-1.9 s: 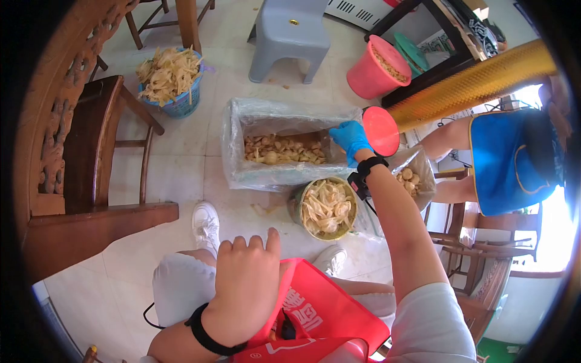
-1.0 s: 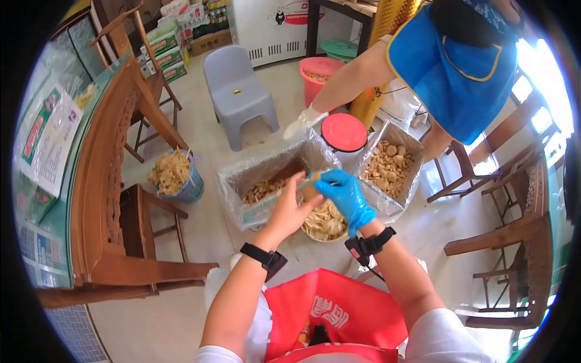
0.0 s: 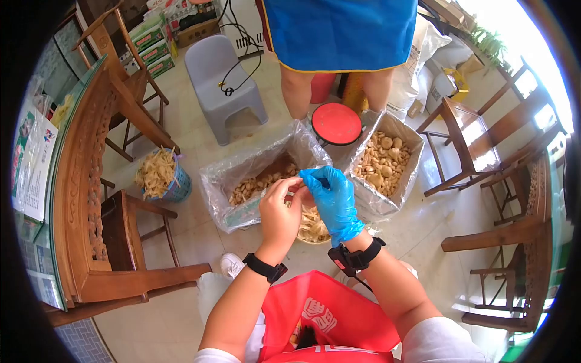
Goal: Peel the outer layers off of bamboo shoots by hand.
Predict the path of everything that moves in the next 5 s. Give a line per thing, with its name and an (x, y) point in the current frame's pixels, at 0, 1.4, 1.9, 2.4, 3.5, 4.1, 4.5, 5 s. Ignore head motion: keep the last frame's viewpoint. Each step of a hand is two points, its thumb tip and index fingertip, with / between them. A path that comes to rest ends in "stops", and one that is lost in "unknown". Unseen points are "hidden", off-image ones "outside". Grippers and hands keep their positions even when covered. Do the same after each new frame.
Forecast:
tan garlic-like bulb with stem: (300, 194) (316, 203) (298, 171) (305, 178) (304, 183) (302, 185) stops
left hand: (303, 190)/(300, 180) (312, 190)/(310, 187) (270, 165)/(271, 159) (283, 170)/(283, 168) (321, 195)/(309, 174) (319, 193)/(314, 182) (319, 200)/(303, 183) (314, 195)/(303, 186)
right hand: (308, 179)/(310, 179) (318, 177)/(312, 186) (359, 154)/(348, 154) (349, 147)/(350, 148) (312, 171)/(321, 171) (312, 178)/(320, 172) (309, 184)/(310, 177) (311, 188)/(310, 182)

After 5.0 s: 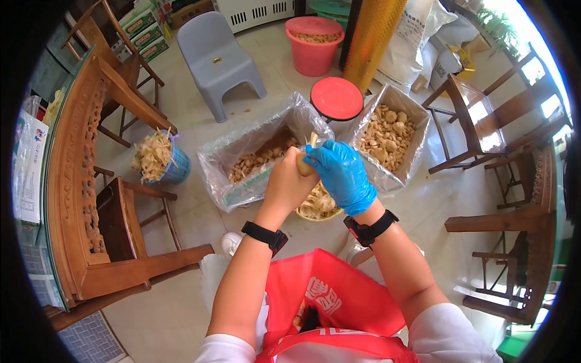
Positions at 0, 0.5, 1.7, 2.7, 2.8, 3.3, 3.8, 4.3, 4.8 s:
tan garlic-like bulb with stem: (305, 162) (308, 162) (311, 156) (310, 152) (310, 153) (308, 154) (318, 153) (318, 156) (314, 152)
left hand: (317, 170)/(304, 160) (321, 171)/(307, 164) (305, 145)/(311, 146) (324, 167)/(311, 136) (325, 168)/(312, 139) (317, 168)/(305, 142) (314, 152)/(314, 140) (323, 173)/(313, 142) (315, 168)/(307, 136)
right hand: (312, 162)/(311, 155) (314, 169)/(312, 165) (334, 157)/(335, 155) (327, 145)/(320, 153) (327, 145)/(319, 154) (314, 147)/(313, 135) (328, 138)/(328, 138) (318, 146)/(314, 131) (309, 173)/(300, 138)

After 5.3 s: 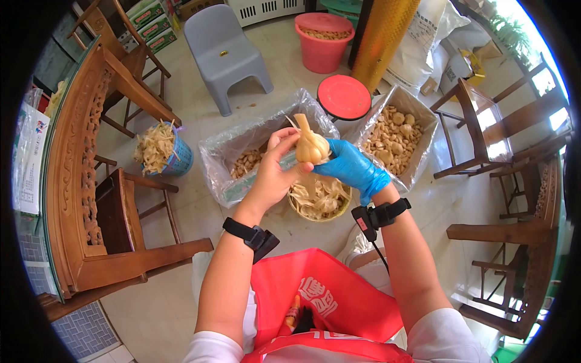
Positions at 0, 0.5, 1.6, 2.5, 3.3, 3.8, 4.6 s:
tan garlic-like bulb with stem: (311, 148) (313, 154) (297, 163) (297, 169) (287, 154) (294, 155) (284, 159)
left hand: (316, 166)/(309, 138) (316, 165)/(312, 140) (317, 168)/(303, 154) (300, 151)/(302, 168) (296, 145)/(295, 156) (308, 152)/(295, 148) (306, 165)/(285, 149)
right hand: (306, 168)/(309, 158) (315, 175)/(320, 166) (290, 180)/(289, 173) (309, 182)/(316, 177) (310, 148)/(305, 161) (307, 148)/(291, 155) (311, 151)/(315, 140)

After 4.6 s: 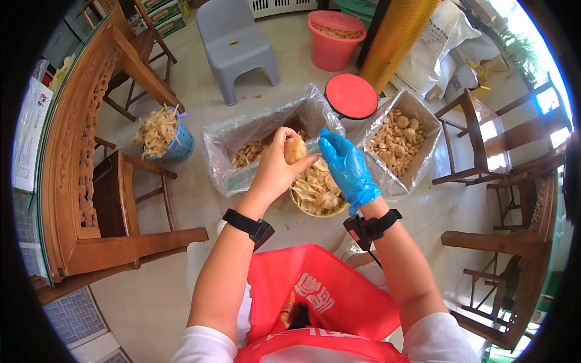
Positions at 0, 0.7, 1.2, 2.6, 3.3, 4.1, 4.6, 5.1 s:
tan garlic-like bulb with stem: (294, 150) (294, 160) (290, 159) (301, 157) (314, 131) (317, 137) (318, 139) (329, 143)
small pale clove: hidden hidden hidden hidden (256, 138) (228, 139) stops
left hand: (316, 157)/(296, 140) (313, 176)/(290, 146) (309, 171)/(287, 145) (290, 146)/(293, 150) (254, 132)/(261, 136) (230, 137)/(235, 138) (234, 138)/(236, 144) (231, 135)/(234, 140)
right hand: (322, 145)/(325, 134) (318, 132)/(310, 130) (300, 134)/(308, 147) (314, 127)/(310, 135) (337, 120)/(328, 125) (344, 122)/(337, 125) (344, 123)/(337, 121) (353, 132)/(346, 125)

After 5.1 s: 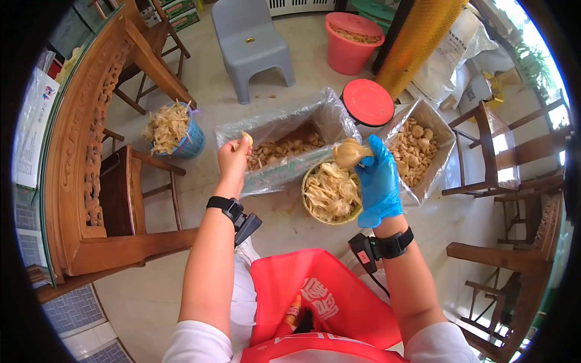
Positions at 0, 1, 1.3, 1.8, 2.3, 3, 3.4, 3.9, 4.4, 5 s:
tan garlic-like bulb with stem: (349, 153) (350, 151) (349, 152) (347, 151) (324, 168) (254, 178) (219, 178) (222, 187) (222, 184) (241, 167)
small pale clove: (246, 139) (258, 137) (257, 141) hidden hidden hidden hidden hidden (272, 186) (269, 152)
left hand: (247, 137)/(249, 142) (259, 138)/(259, 138) (258, 138)/(259, 143) (248, 132)/(254, 141) (322, 170)/(321, 154) (246, 184)/(258, 159) (216, 165)/(218, 162) (228, 167)/(232, 167) (227, 165)/(230, 160) (260, 155)/(258, 149)
right hand: (375, 143)/(367, 136) (377, 138)/(371, 143) (375, 138)/(369, 144) (376, 139)/(370, 141) (335, 149)/(324, 160) (340, 244)/(344, 241) (333, 250)/(334, 247) (323, 253)/(325, 253) (278, 182)/(275, 178) (273, 164)/(270, 152)

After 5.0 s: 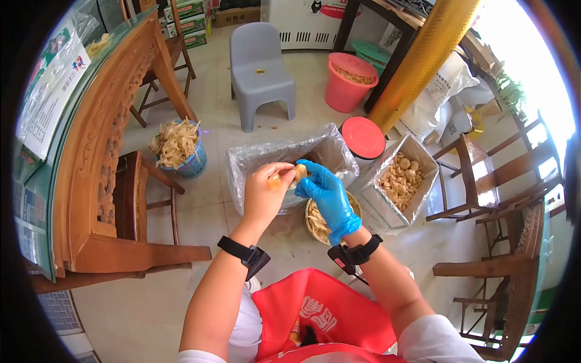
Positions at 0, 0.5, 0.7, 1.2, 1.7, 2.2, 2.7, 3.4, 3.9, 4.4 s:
tan garlic-like bulb with stem: (274, 182) (293, 186) (294, 187) (294, 185) (299, 190) (260, 170) (301, 169) (317, 174) (324, 187) (319, 189)
small pale clove: (300, 172) (316, 178) (318, 183) (318, 182) (317, 188) (331, 161) hidden hidden hidden hidden
left hand: (293, 173)/(289, 168) (315, 180)/(312, 177) (317, 183)/(313, 180) (316, 182)/(313, 179) (313, 188)/(309, 186) (274, 166)/(267, 166) (309, 177)/(303, 162) (331, 184)/(317, 168) (330, 177)/(322, 166) (319, 173)/(316, 170)
right hand: (304, 181)/(299, 172) (316, 182)/(316, 176) (318, 186)/(319, 181) (317, 185)/(316, 181) (319, 192)/(323, 199) (331, 176)/(336, 163) (322, 171)/(318, 164) (329, 167)/(327, 164) (329, 173)/(327, 170) (325, 175)/(323, 175)

